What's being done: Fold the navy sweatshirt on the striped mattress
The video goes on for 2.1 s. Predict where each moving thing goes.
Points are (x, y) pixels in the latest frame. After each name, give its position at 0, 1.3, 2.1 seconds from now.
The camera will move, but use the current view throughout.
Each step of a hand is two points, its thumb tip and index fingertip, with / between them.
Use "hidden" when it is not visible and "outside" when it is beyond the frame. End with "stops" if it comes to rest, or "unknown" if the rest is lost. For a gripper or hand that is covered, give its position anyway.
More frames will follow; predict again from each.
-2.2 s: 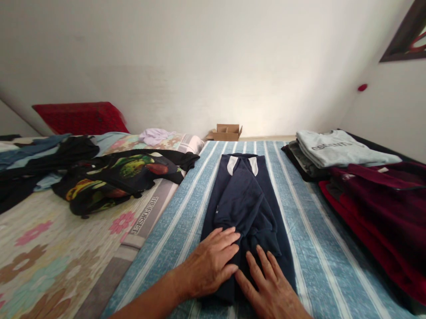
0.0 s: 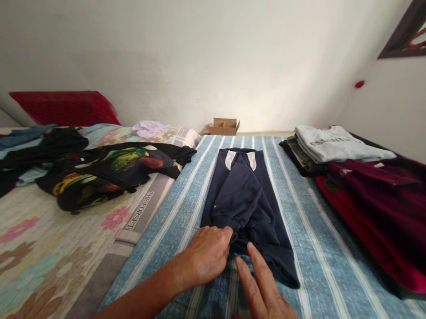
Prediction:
left hand: (224, 245)/(227, 248) (223, 253)/(226, 257) (235, 212)/(240, 213)
right hand: (243, 299)/(236, 266) (241, 258)/(234, 246) (240, 255)/(233, 249)

